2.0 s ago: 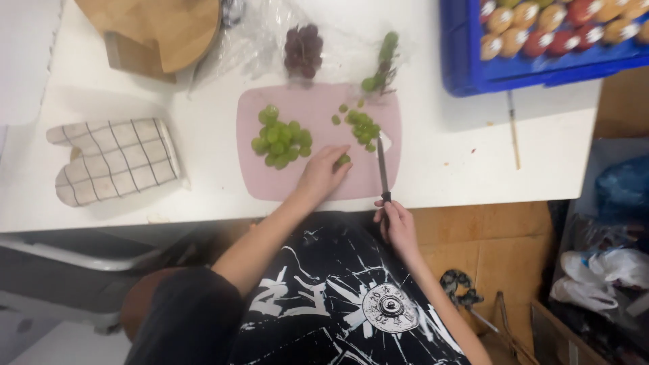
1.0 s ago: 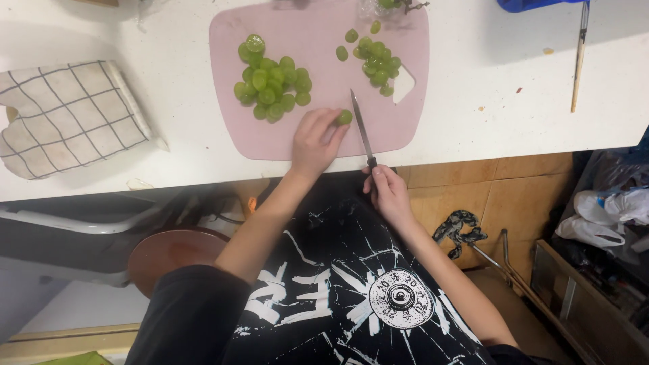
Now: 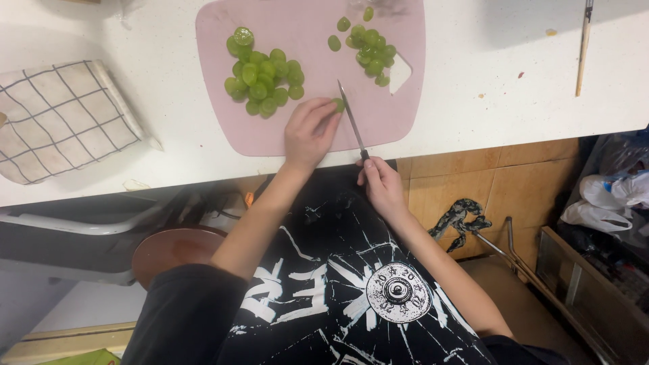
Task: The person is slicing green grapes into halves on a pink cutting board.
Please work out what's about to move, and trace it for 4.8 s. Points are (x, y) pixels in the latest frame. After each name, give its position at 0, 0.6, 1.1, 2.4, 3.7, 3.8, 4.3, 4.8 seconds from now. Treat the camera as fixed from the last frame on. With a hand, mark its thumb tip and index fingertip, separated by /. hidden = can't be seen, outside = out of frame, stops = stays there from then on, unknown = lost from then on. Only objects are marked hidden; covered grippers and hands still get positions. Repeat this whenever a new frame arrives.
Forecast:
black-handled knife: (358, 135) (355, 131) (365, 152) (347, 128) (351, 137) (348, 131) (364, 154) (381, 134)
right hand: (368, 162)/(358, 166) (364, 159)/(357, 162) (373, 172)/(371, 170) (357, 152)/(359, 152) (361, 162)/(361, 165) (357, 156)/(358, 157) (374, 176)/(374, 176) (388, 162)/(379, 170)

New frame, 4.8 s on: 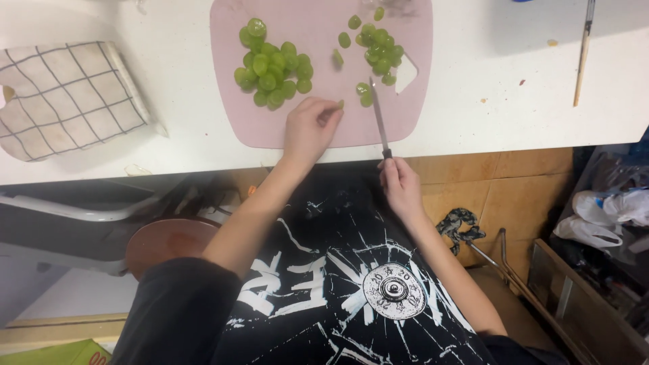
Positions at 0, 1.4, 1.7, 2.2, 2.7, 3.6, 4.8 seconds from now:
black-handled knife: (382, 133) (352, 139) (350, 136) (347, 132) (353, 130) (372, 53) (320, 32)
green grape slices: (364, 94) (364, 94) (364, 94) (364, 94) (364, 94) (366, 83) (312, 59)
left hand: (339, 114)/(337, 107) (337, 112)/(334, 114) (336, 113)/(334, 114) (335, 113)/(333, 115) (336, 115)/(332, 117) (334, 70)/(338, 57) (294, 81)/(292, 55)
right hand: (388, 161)/(379, 168) (360, 165)/(359, 169) (358, 163)/(358, 165) (354, 156)/(356, 160) (364, 153)/(367, 155) (368, 95)/(385, 78) (317, 68)/(321, 50)

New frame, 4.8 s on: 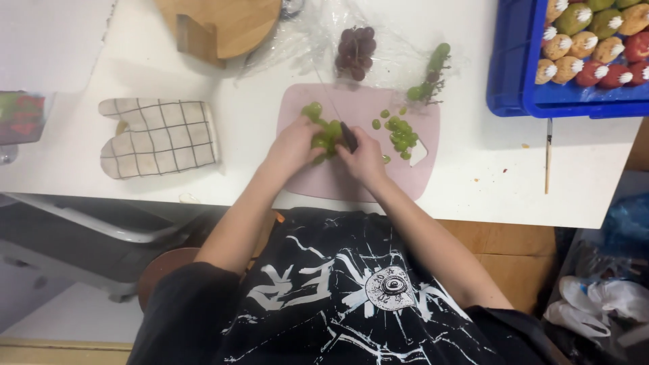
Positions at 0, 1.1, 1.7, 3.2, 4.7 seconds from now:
black-handled knife: (342, 124) (428, 151) (441, 171) (425, 171) (376, 196)
sprig of green grapes: (432, 75) (432, 75) (422, 72) (416, 74) (404, 91)
left hand: (319, 152)/(320, 135) (367, 113)/(365, 106) (411, 103)/(402, 86) (390, 92)/(387, 89) (357, 180)/(357, 171)
right hand: (336, 145)/(341, 134) (407, 170)/(402, 173) (419, 189)/(413, 192) (406, 190)/(401, 195) (382, 214)/(374, 228)

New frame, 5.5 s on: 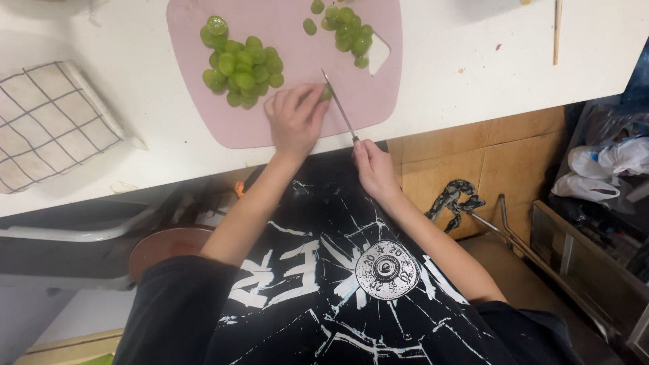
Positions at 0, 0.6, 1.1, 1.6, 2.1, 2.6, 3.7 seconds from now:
black-handled knife: (347, 121) (342, 110) (359, 109) (357, 126) (349, 126) (337, 108) (351, 123)
right hand: (357, 143)/(356, 157) (352, 130)/(357, 142) (368, 132)/(367, 148) (366, 146)/(366, 156) (358, 146)/(362, 155) (348, 131)/(352, 140) (361, 144)/(364, 156)

